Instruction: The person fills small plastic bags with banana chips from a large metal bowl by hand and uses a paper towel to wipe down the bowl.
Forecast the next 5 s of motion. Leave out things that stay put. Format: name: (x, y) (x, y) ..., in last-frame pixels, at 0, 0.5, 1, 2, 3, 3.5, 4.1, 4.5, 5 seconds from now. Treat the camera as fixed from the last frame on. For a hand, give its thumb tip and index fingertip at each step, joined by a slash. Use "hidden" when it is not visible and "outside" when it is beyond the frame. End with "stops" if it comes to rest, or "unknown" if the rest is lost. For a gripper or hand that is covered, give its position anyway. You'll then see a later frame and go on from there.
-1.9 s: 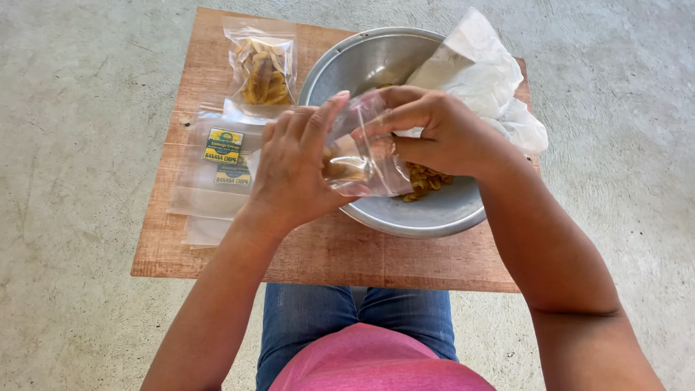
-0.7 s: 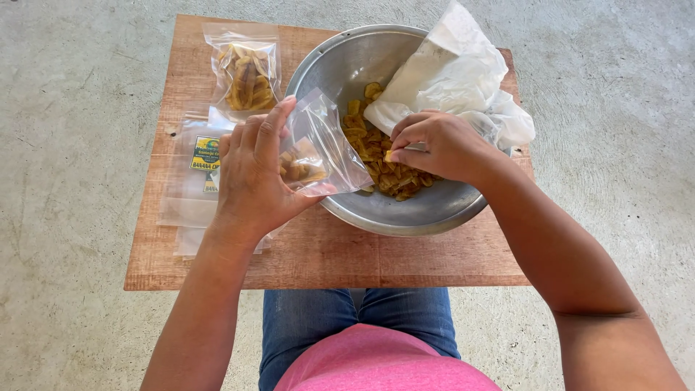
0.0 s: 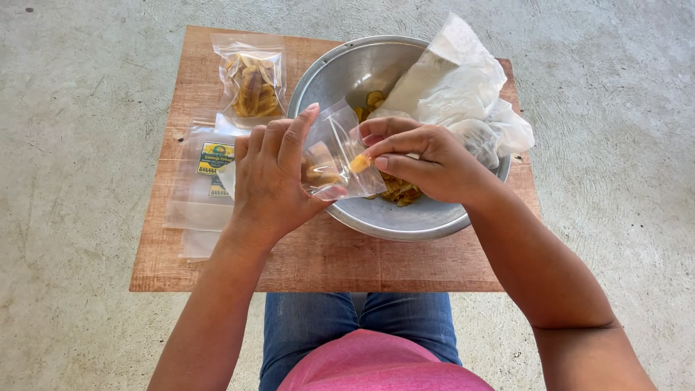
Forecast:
clear zip plastic bag: (324, 161) (306, 156) (275, 157) (328, 164) (328, 166) (298, 147) (289, 155) (296, 155) (311, 156)
small banana chip: (359, 163) (312, 177) hidden hidden hidden hidden hidden hidden hidden
oval banana chip: hidden hidden hidden (390, 141) (332, 164) (305, 101) hidden hidden hidden
long narrow banana chip: hidden hidden hidden hidden hidden hidden hidden (350, 145) (380, 142)
left hand: (352, 197)/(313, 109) (339, 192)/(280, 97) (304, 191)/(266, 97) (360, 205)/(311, 111) (361, 206)/(315, 119) (333, 186)/(261, 103) (324, 193)/(269, 106) (328, 196)/(269, 106) (333, 189)/(287, 106)
right hand: (377, 162)/(363, 158) (379, 136)/(368, 124) (365, 193)/(364, 184) (400, 130)/(408, 132) (340, 160)/(339, 147) (384, 129)/(374, 109) (361, 154)/(361, 142) (359, 146)/(359, 141) (397, 132)/(399, 133)

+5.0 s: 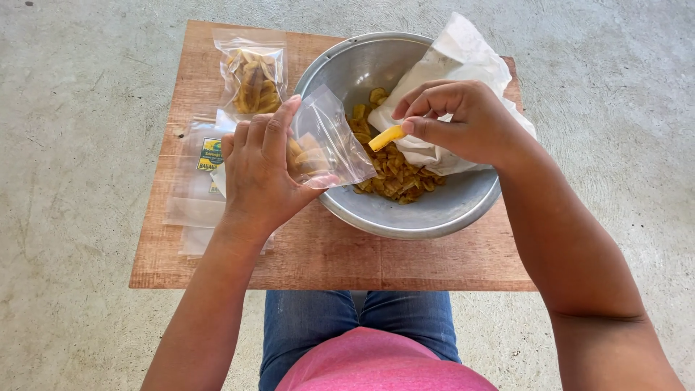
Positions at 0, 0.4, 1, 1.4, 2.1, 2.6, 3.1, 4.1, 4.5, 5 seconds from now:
clear zip plastic bag: (317, 150) (328, 150) (336, 157) (336, 159) (272, 143) (297, 147) (321, 158) (337, 181) (339, 179) (345, 168)
long narrow banana chip: (387, 137) (374, 143) (354, 151) (323, 158) hidden hidden hidden hidden hidden hidden
left hand: (339, 184)/(294, 99) (351, 190)/(313, 104) (356, 192)/(325, 107) (370, 197)/(323, 109) (294, 161)/(269, 89) (331, 194)/(282, 92) (349, 200)/(304, 104) (360, 213)/(331, 130) (358, 210)/(320, 128) (356, 199)/(337, 120)
right hand: (404, 127)/(406, 127) (391, 132)/(392, 132) (374, 141)/(373, 135) (338, 145)/(332, 139) (374, 117)/(366, 109) (379, 160)/(370, 142) (375, 136)/(379, 130) (372, 158)/(362, 133) (365, 130)/(370, 122) (432, 183)/(424, 176)

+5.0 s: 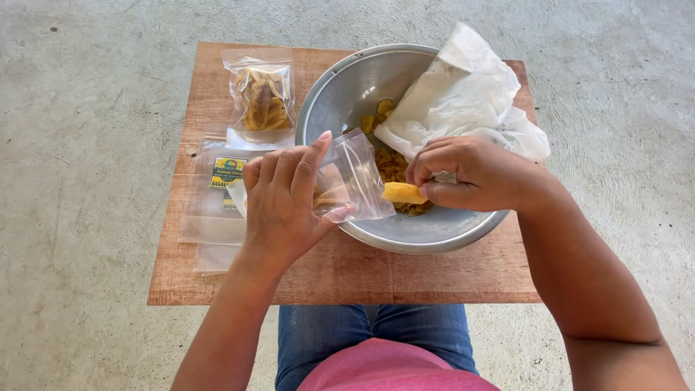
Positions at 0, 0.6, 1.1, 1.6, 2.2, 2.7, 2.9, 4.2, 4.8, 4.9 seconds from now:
clear zip plastic bag: (337, 182) (347, 184) (340, 177) (334, 192) (329, 189) (331, 194) (330, 190) (386, 145) (389, 140) (385, 146)
long wide banana chip: (404, 193) (351, 194) (356, 176) (357, 207) (339, 220) (334, 224) (337, 229) (371, 172) (376, 175) (377, 183)
left hand: (351, 212)/(325, 137) (370, 215)/(351, 133) (261, 203)/(231, 164) (272, 204)/(269, 192) (259, 207)/(275, 185) (262, 206)/(277, 192) (285, 227)/(284, 190) (230, 204)/(234, 173) (255, 200)/(254, 166) (267, 199)/(266, 164)
right hand: (426, 194)/(418, 187) (383, 189)/(372, 180) (383, 163)/(375, 163) (379, 192)/(367, 183) (372, 201)/(343, 159) (369, 226)/(362, 218) (370, 199)/(342, 184) (440, 139)/(412, 107) (451, 145)/(435, 113) (454, 151)/(435, 115)

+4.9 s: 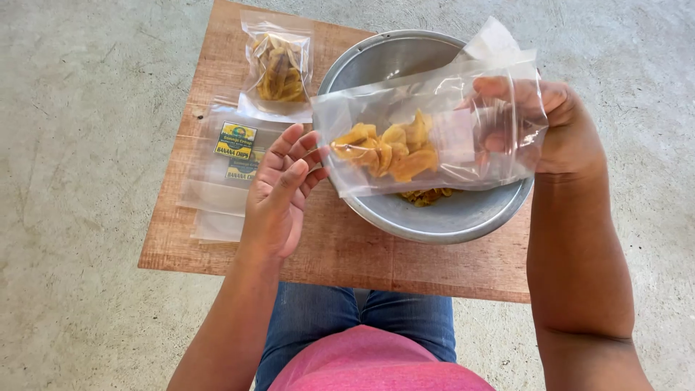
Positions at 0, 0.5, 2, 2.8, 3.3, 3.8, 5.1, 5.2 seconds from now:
clear zip plastic bag: (429, 127) (382, 159) (328, 166) (336, 174) (334, 179) (339, 178) (316, 162) (317, 161)
long wide banana chip: (414, 164) (380, 191) (331, 202) (337, 209) (333, 214) (337, 214) (320, 201) (320, 200)
small banana chip: hidden hidden hidden (405, 161) (399, 187) hidden hidden hidden
left hand: (300, 164)/(298, 129) (318, 176)/(323, 153) (259, 180)/(279, 176) (266, 186)/(284, 183) (262, 190)/(287, 188) (264, 190)/(289, 185) (242, 187)/(265, 179) (242, 187)/(264, 179)
right hand: (498, 141)/(491, 100) (444, 183)/(425, 164) (416, 175)/(412, 165) (413, 157)/(408, 147) (413, 182)/(402, 166) (403, 173)/(385, 158) (402, 184)/(400, 170) (403, 178)/(401, 170)

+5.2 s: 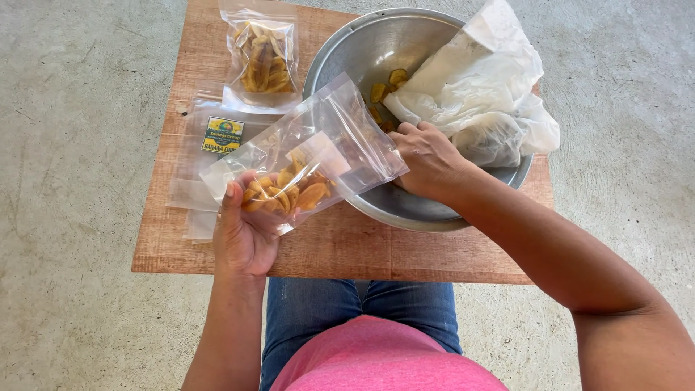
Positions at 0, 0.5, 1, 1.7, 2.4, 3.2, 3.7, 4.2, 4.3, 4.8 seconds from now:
clear zip plastic bag: (306, 155) (301, 154) (300, 156) (301, 161) (316, 168) (319, 175) (333, 175) (333, 181) (336, 185) (347, 174)
long wide banana chip: (312, 195) (308, 194) (306, 195) (309, 198) (325, 204) (326, 209) (335, 211) (340, 213) (342, 214) (344, 209)
broken yellow banana chip: hidden hidden hidden (407, 123) (413, 155) (396, 179) (363, 159) (373, 188) (377, 191) (353, 157)
left hand: (230, 186)/(253, 177) (225, 186)/(249, 176) (226, 189)/(247, 178) (229, 189)/(253, 179) (247, 191)/(265, 181) (249, 193)/(272, 184) (260, 194)/(287, 188) (265, 198)/(289, 190) (268, 198)/(292, 192) (272, 198)/(304, 190)
right hand: (396, 168)/(394, 159) (398, 154)/(393, 150) (393, 148)/(385, 146) (421, 134)/(422, 127) (433, 156)/(425, 147) (411, 179)/(402, 171) (383, 146)/(379, 135) (388, 169)/(379, 160) (393, 177)/(387, 169) (372, 143)/(365, 128)

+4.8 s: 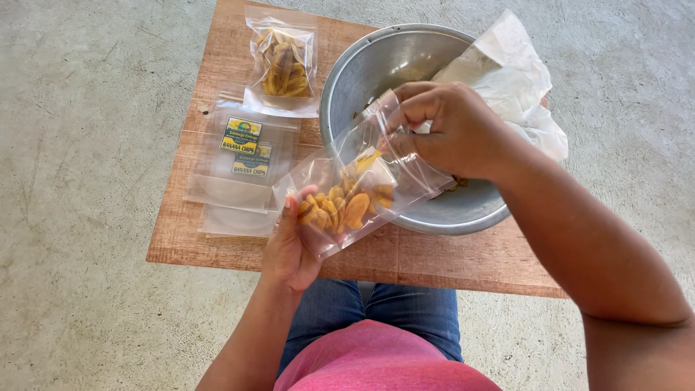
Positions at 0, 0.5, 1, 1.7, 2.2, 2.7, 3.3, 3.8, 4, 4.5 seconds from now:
clear zip plastic bag: (361, 177) (368, 176) (356, 180) (393, 153) (392, 170) (368, 193) (365, 196) (335, 178) (319, 172) (311, 166)
left hand: (285, 198)/(316, 191) (298, 204)/(314, 190) (293, 219)/(292, 185) (273, 205)/(298, 163) (296, 208)/(289, 157) (304, 210)/(322, 179) (294, 196)/(323, 183) (260, 193)/(283, 180) (239, 193)/(266, 176) (231, 194)/(257, 177)
right hand: (388, 148)/(382, 133) (392, 150)/(378, 132) (435, 198)/(417, 159) (436, 209)/(409, 129) (440, 212)/(409, 127) (429, 228)/(396, 166) (418, 220)/(387, 178) (450, 175)/(434, 154) (435, 151)/(423, 132) (394, 157)/(392, 141)

